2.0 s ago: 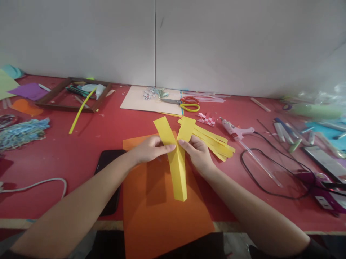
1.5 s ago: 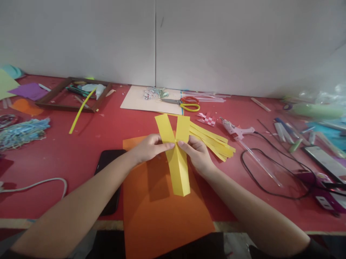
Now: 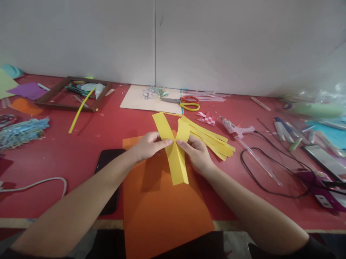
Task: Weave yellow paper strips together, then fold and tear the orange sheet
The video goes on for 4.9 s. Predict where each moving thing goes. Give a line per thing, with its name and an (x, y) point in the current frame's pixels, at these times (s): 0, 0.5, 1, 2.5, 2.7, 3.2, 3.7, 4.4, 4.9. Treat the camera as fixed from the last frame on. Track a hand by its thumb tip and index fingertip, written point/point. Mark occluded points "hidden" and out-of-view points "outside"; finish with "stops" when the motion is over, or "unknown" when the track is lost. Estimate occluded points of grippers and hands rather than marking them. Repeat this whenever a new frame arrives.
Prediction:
flat yellow paper strip: (170, 146) (173, 147) (169, 142) (167, 137) (168, 137) (166, 135) (167, 147) (167, 152) (167, 152)
creased yellow paper strip: (181, 146) (182, 144) (182, 142) (186, 135) (184, 134) (185, 133) (189, 135) (179, 123) (171, 145)
left hand: (175, 140)/(174, 140) (178, 147)/(177, 148) (177, 146)/(175, 145) (179, 145)/(173, 152) (179, 151)/(176, 153) (180, 149)/(175, 149) (179, 158)/(167, 175) (156, 119)/(149, 112) (168, 129)/(164, 120)
right hand: (179, 140)/(174, 136) (180, 138)/(177, 137) (179, 140)/(183, 146) (181, 138)/(179, 138) (182, 137)/(179, 138) (182, 137)/(183, 140) (192, 132)/(192, 141) (188, 139)/(192, 149) (175, 151)/(178, 157)

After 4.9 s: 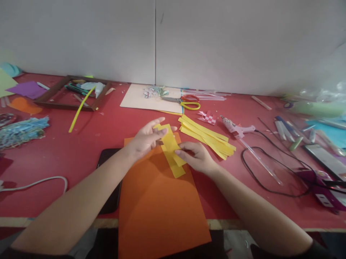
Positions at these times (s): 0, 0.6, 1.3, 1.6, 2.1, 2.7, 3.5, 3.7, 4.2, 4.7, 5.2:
creased yellow paper strip: (171, 144) (172, 126) (178, 146) (185, 145) (191, 142) (200, 126) (211, 135) (212, 135) (211, 134) (209, 135) (206, 130)
left hand: (169, 128)/(165, 119) (155, 121)/(150, 116) (172, 147)/(168, 146) (170, 145)/(167, 143) (176, 147)/(175, 141) (172, 138)/(166, 133) (178, 142)/(174, 138) (178, 143)/(174, 139) (177, 144)/(174, 138) (175, 140)/(157, 133) (173, 138)/(159, 133)
right hand: (176, 150)/(179, 156) (195, 129)/(194, 129) (174, 152)/(171, 143) (177, 149)/(172, 143) (181, 145)/(174, 145) (177, 146)/(176, 149) (180, 141)/(180, 142) (181, 140)/(180, 140) (177, 143)/(179, 145) (182, 136)/(183, 139) (183, 137)/(183, 140)

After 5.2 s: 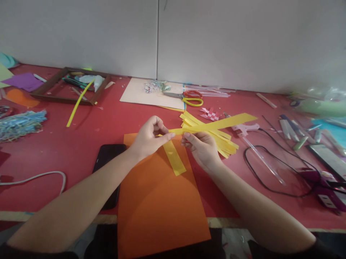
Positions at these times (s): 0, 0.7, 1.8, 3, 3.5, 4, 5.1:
creased yellow paper strip: (210, 127) (197, 125) (182, 138) (177, 149) (176, 150) (174, 152) (173, 152)
left hand: (174, 134)/(160, 129) (176, 138)/(170, 128) (180, 147)/(178, 154) (182, 150)/(173, 142) (183, 151)/(183, 148) (182, 150)/(186, 147) (180, 151)/(184, 139)
right hand: (185, 133)/(185, 136) (188, 130)/(190, 137) (189, 130)/(191, 136) (184, 132)/(187, 141) (183, 133)/(186, 141) (183, 134)/(187, 140) (192, 127)/(191, 133)

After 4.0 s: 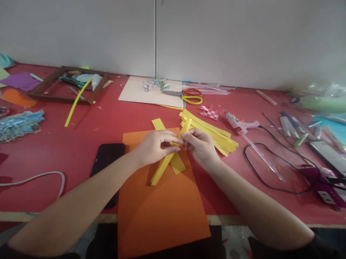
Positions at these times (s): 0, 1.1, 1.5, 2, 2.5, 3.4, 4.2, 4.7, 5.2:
creased yellow paper strip: (173, 150) (172, 151) (173, 149) (173, 160) (178, 162) (196, 177) (178, 143) (191, 178) (196, 178)
left hand: (181, 148)/(185, 146) (179, 149)/(183, 137) (179, 146)/(182, 128) (181, 159)/(187, 129) (183, 156)/(182, 127) (178, 145)/(174, 147) (158, 117)/(154, 120) (180, 141)/(174, 144) (179, 142)/(173, 146)
right hand: (182, 133)/(186, 138) (191, 125)/(191, 131) (176, 139)/(177, 143) (185, 132)/(188, 135) (187, 128)/(190, 132) (177, 142)/(180, 143) (181, 139)/(180, 139) (179, 139)/(180, 140) (178, 141)/(180, 143)

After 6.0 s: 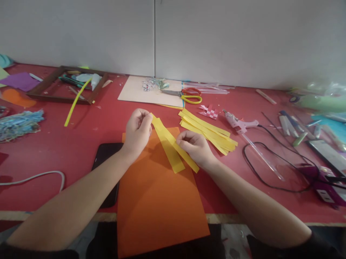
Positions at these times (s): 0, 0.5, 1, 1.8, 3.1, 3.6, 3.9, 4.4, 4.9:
creased yellow paper strip: (174, 142) (172, 142) (160, 126) (153, 117) (180, 146) (187, 158) (181, 170) (193, 165) (190, 168)
left hand: (154, 114)/(148, 119) (180, 143)/(173, 140) (169, 122)/(164, 125) (172, 123)/(165, 127) (166, 123)/(162, 109) (172, 129)/(170, 128) (174, 134)/(169, 133) (175, 137)/(171, 136) (175, 129)/(173, 136)
right hand: (177, 143)/(178, 144) (175, 142)/(178, 144) (178, 141)/(178, 143) (179, 141)/(180, 141) (180, 139)/(181, 145) (181, 135)/(175, 141) (176, 143)/(172, 140) (176, 138)/(174, 139) (180, 136)/(180, 137)

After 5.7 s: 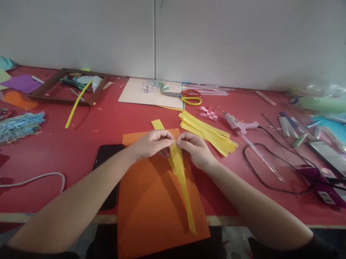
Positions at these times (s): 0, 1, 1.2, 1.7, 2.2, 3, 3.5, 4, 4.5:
creased yellow paper strip: (183, 183) (182, 185) (183, 185) (182, 182) (183, 174) (175, 172) (173, 163) (175, 162) (177, 161)
right hand: (176, 141)/(178, 144) (178, 143)/(181, 146) (178, 142)/(182, 146) (178, 141)/(183, 146) (181, 137)/(185, 143) (179, 138)/(186, 144) (182, 136)/(185, 142) (180, 138)/(185, 145) (181, 136)/(183, 144)

